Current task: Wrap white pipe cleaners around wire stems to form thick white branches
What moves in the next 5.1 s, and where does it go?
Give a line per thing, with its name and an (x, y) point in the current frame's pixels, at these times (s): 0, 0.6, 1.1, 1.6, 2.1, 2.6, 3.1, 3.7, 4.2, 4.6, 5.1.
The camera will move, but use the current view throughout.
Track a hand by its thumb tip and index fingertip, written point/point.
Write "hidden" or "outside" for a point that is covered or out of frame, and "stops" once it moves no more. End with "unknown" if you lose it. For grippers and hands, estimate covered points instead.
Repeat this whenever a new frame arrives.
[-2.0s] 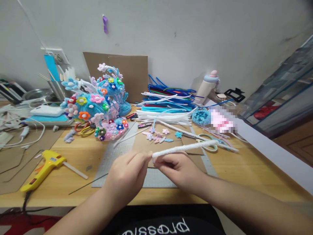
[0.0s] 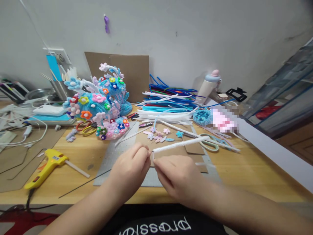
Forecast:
wire stem wrapped in white pipe cleaner: (156, 151) (159, 160) (162, 149) (167, 148) (160, 149) (164, 163) (166, 172) (169, 180) (159, 158) (167, 184) (159, 160)
left hand: (147, 155)/(148, 162) (149, 162)/(151, 170) (155, 159)/(159, 158) (160, 157)/(166, 163) (157, 156)/(156, 164) (155, 169)/(151, 180) (154, 177)/(156, 184) (153, 184)/(162, 180) (147, 164)/(148, 168) (153, 184)/(159, 189) (149, 166)/(152, 167)
right hand: (161, 169)/(161, 176) (164, 160)/(150, 158) (160, 150)/(159, 160) (165, 149)/(161, 153) (165, 161)/(158, 160) (176, 161)/(173, 166) (165, 171)/(166, 173) (167, 161)/(165, 164) (169, 177)/(170, 184) (165, 164)/(164, 166) (166, 175)/(167, 181)

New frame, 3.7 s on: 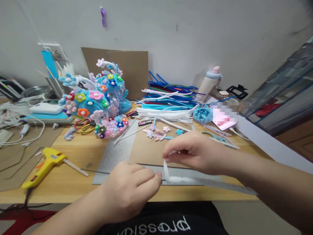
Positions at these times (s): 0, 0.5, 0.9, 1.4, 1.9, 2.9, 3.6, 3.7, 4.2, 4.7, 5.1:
wire stem wrapped in white pipe cleaner: (169, 180) (158, 157) (167, 183) (159, 159) (156, 160) (155, 154) (157, 165) (157, 159) (157, 162) (158, 167) (162, 162)
left hand: (152, 184)/(162, 179) (146, 163)/(147, 167) (152, 183)/(158, 188) (149, 165)/(151, 166) (146, 163)/(151, 163) (146, 160)/(149, 159) (144, 164)/(152, 163) (146, 162)/(153, 161) (151, 164)/(150, 170) (155, 163)/(154, 168) (147, 160)/(150, 155)
right hand: (167, 160)/(165, 163) (169, 176)/(169, 183) (165, 163)/(164, 165) (166, 174)/(167, 180) (160, 164)/(160, 169) (167, 181)/(168, 187) (155, 169)/(162, 177) (154, 174)/(163, 184) (172, 184)/(162, 178) (160, 169)/(162, 176) (162, 164)/(159, 166)

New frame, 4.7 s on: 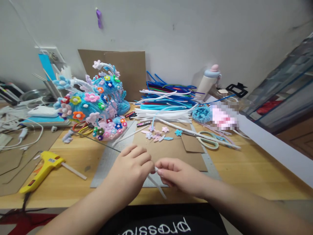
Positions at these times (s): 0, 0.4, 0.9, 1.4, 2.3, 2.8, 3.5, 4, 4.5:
wire stem wrapped in white pipe cleaner: (156, 170) (159, 165) (158, 160) (158, 164) (162, 161) (158, 164) (159, 178) (163, 162) (155, 163)
left hand: (152, 165)/(152, 171) (144, 163)/(147, 158) (154, 173)/(154, 180) (153, 166)/(158, 163) (154, 178)/(156, 183) (146, 162)/(154, 162) (154, 171)/(164, 170) (155, 177)/(155, 184) (159, 162)/(162, 173)
right hand: (157, 172)/(160, 179) (160, 166)/(156, 169) (159, 161)/(157, 162) (157, 165)/(158, 171) (163, 163)/(164, 165) (158, 165)/(157, 167) (162, 182)/(158, 182) (165, 163)/(166, 165) (161, 170)/(152, 169)

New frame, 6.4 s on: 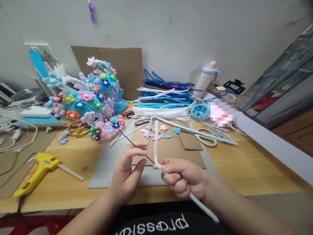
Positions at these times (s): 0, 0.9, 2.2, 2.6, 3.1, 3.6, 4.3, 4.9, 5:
wire stem wrapped in white pipe cleaner: (158, 166) (156, 165) (160, 174) (160, 176) (145, 144) (161, 128) (167, 122) (176, 189) (170, 185)
left hand: (144, 160)/(147, 154) (157, 164)/(155, 167) (156, 178)/(157, 182) (156, 179)/(159, 184) (141, 149)/(142, 150) (159, 128)/(160, 129) (157, 127)/(164, 115) (162, 183)/(169, 185) (158, 178)/(164, 182)
right hand: (163, 170)/(159, 167) (161, 170)/(163, 174) (164, 174)/(166, 181) (163, 176)/(165, 184) (166, 151)/(161, 155) (164, 128)/(153, 127) (167, 123)/(170, 131) (181, 194)/(185, 198) (175, 189)/(181, 191)

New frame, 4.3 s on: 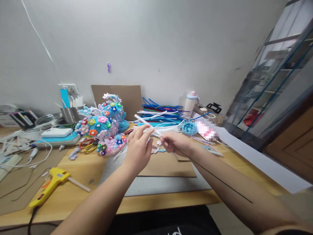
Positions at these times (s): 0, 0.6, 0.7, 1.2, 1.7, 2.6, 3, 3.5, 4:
wire stem wrapped in white pipe cleaner: (158, 134) (164, 177) (161, 176) (149, 157) (148, 168) (144, 152) (146, 161) (142, 148) (143, 162)
left hand: (151, 138)/(156, 130) (155, 174)/(160, 177) (153, 171)/(157, 176) (143, 162)/(142, 165) (144, 167)/(144, 172) (139, 154)/(137, 162) (140, 158)/(141, 164) (135, 152)/(133, 159) (134, 160)/(137, 166)
right hand: (159, 135)/(161, 141) (166, 178)/(169, 183) (163, 177)/(168, 180) (153, 160)/(152, 163) (150, 167)/(157, 169) (149, 162)/(153, 168) (148, 147)/(154, 148) (148, 167)/(154, 170) (150, 151)/(155, 152)

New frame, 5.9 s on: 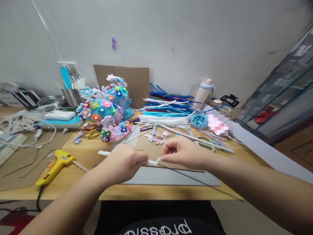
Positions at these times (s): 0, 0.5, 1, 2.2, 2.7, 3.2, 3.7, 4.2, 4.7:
wire stem wrapped in white pipe cleaner: (154, 163) (153, 150) (152, 170) (154, 170) (156, 152) (158, 161) (158, 171) (160, 171) (166, 156)
left hand: (145, 160)/(145, 167) (145, 155)/(144, 162) (142, 168)/(140, 174) (140, 168)/(141, 175) (145, 159)/(146, 164) (148, 166)/(145, 175) (139, 167)/(141, 174) (147, 171)/(149, 169) (155, 150)/(158, 150)
right hand: (161, 160)/(166, 160) (161, 161)/(163, 165) (161, 163)/(162, 166) (163, 167)/(161, 168) (168, 161)/(162, 161) (165, 159)/(167, 158) (164, 174)/(168, 171) (166, 175)/(162, 172) (170, 161)/(169, 164)

